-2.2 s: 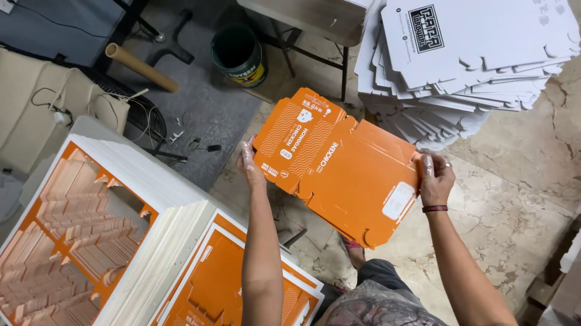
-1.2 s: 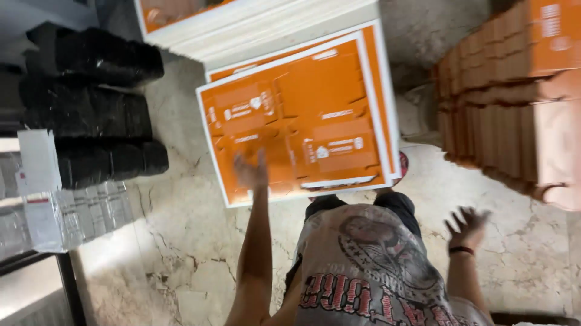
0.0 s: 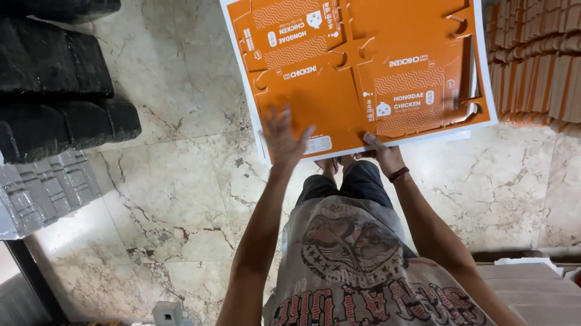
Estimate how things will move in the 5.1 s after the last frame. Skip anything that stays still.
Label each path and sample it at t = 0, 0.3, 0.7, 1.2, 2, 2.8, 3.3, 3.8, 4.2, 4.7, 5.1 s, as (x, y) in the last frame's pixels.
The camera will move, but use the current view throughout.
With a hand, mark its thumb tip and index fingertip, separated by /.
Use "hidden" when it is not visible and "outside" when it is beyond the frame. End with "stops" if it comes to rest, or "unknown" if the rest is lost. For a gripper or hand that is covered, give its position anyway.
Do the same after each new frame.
orange die-cut sheet frame with white border: (356, 65) (357, 64) (356, 71) (356, 68) (345, 72) (346, 73) (344, 70) (345, 77) (348, 78) (349, 77) (352, 72)
left hand: (313, 129)/(288, 108) (369, 119)/(327, 90) (362, 125)/(328, 90) (351, 124)/(379, 118) (352, 127)/(360, 126) (341, 139)/(338, 88) (300, 141)/(329, 116) (283, 147)/(301, 148) (283, 142)/(311, 140) (280, 152)/(313, 124) (279, 157)/(314, 120)
right hand: (366, 135)/(367, 128) (368, 140)/(372, 137) (375, 137)/(372, 142) (361, 141)/(366, 140) (354, 136)/(362, 141) (354, 139)/(349, 146) (344, 145)/(339, 156) (292, 149)/(282, 165) (302, 156)/(300, 166) (274, 158)/(267, 174) (274, 151)/(266, 170)

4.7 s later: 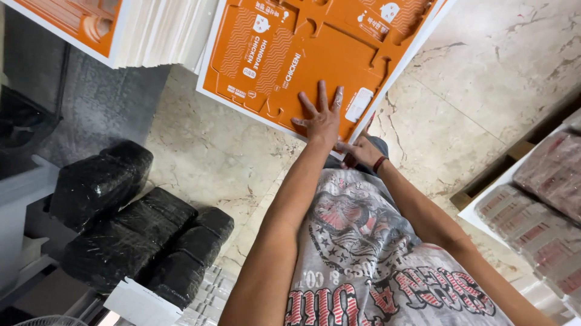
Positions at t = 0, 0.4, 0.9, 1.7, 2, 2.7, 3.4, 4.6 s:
orange die-cut sheet frame with white border: (329, 25) (327, 19) (328, 25) (322, 16) (309, 26) (315, 25) (325, 20) outside
left hand: (335, 137)/(338, 89) (338, 142)/(336, 85) (323, 136)/(337, 97) (278, 122)/(246, 114) (279, 115)/(246, 110) (279, 105)/(256, 99) (264, 125)/(242, 119) (198, 142)/(140, 106)
right hand: (335, 146)/(342, 163) (330, 141)/(338, 161) (333, 137)/(331, 153) (403, 74)/(400, 74) outside outside outside outside

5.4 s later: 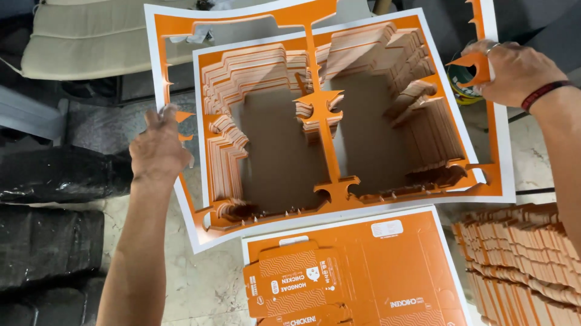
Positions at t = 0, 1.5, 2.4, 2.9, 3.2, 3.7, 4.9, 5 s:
orange box blanks bunch: (298, 294) (298, 294) (293, 322) (286, 307) (299, 314) (399, 313) outside outside
left hand: (179, 160)/(171, 111) (225, 301)/(189, 293) outside outside outside outside outside outside
right hand: (478, 88)/(469, 49) (473, 263)/(479, 248) outside outside outside outside outside outside

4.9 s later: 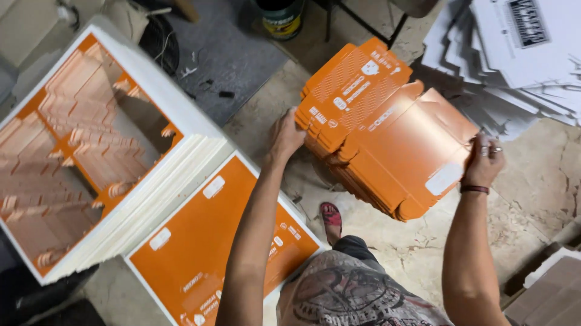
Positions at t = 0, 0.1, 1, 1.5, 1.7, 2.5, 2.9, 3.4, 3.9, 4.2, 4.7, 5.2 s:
orange box blanks bunch: (386, 127) (385, 127) (374, 134) (374, 134) (374, 134) (372, 125) (345, 158) stops
orange printed sheets with white border: (218, 249) (218, 249) (218, 249) (218, 249) (218, 249) (218, 249) (218, 249) (253, 216) (234, 242) (193, 233) (228, 244) (234, 231)
left hand: (307, 129)/(302, 116) (300, 124)/(297, 121) (203, 312)/(188, 307) (178, 320)/(167, 312) (218, 277)/(216, 264) (336, 139)/(328, 125) (218, 286)/(206, 281) outside outside outside outside (217, 313)/(191, 312)
right hand: (482, 134)/(476, 140) (481, 130)/(475, 137) (318, 220)/(320, 217) (368, 164)/(379, 155) (396, 128)/(408, 121) (369, 55)/(383, 69) (313, 189)/(315, 177) (302, 239)/(310, 236) (302, 241)/(297, 239) (225, 210)/(221, 222) (289, 258)/(289, 256) (303, 264)/(307, 265)

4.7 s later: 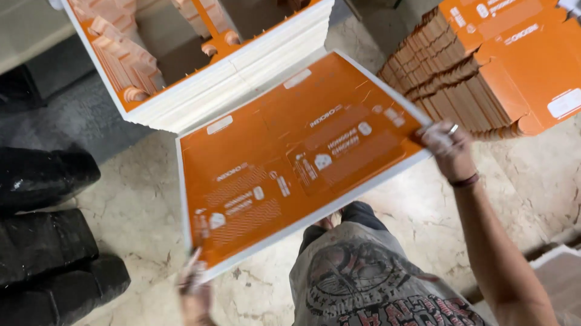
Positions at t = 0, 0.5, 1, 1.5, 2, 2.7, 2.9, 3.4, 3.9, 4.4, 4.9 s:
single orange box blank: hidden (317, 143) (317, 143) (317, 143) (317, 135) outside outside (515, 57) (555, 40) (550, 36) (519, 84)
left hand: (203, 263)/(199, 249) (286, 210)/(265, 200) (351, 181)/(348, 150) (313, 110)/(296, 80) (313, 85)/(307, 68) (308, 96)/(296, 99) (414, 116)/(400, 117) (484, 95)/(444, 75) (454, 50)/(441, 32) (457, 46)/(440, 32) (352, 179)/(338, 155)
right hand: (429, 138)/(427, 136) (371, 188)/(373, 191) (358, 182)/(364, 192) (360, 183)/(366, 191) (362, 183)/(363, 190) (416, 182)/(403, 154) (478, 113)/(485, 100) (551, 106)/(551, 109) outside outside (414, 183)/(410, 186)

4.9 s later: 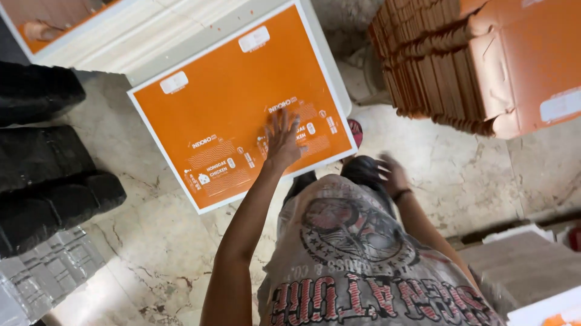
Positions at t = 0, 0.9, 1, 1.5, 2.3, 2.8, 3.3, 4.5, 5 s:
orange printed sheets with white border: (243, 109) (240, 103) (239, 104) (236, 104) (236, 104) (243, 109) (235, 91) (230, 106) (234, 113)
left hand: (307, 146)/(298, 116) (310, 135)/(309, 113) (309, 129)/(308, 106) (329, 134)/(311, 94) (320, 104)/(305, 71) (311, 84)/(282, 55) (304, 84)/(281, 49) (269, 133)/(272, 89) (266, 111)/(269, 88)
right hand: (384, 154)/(381, 155) (354, 134)/(355, 137) (349, 135)/(350, 138) (340, 148)/(339, 154) (311, 94)/(315, 106) (337, 80)/(339, 94) (312, 60)/(310, 78) (246, 162)/(255, 175) (261, 168)/(271, 165)

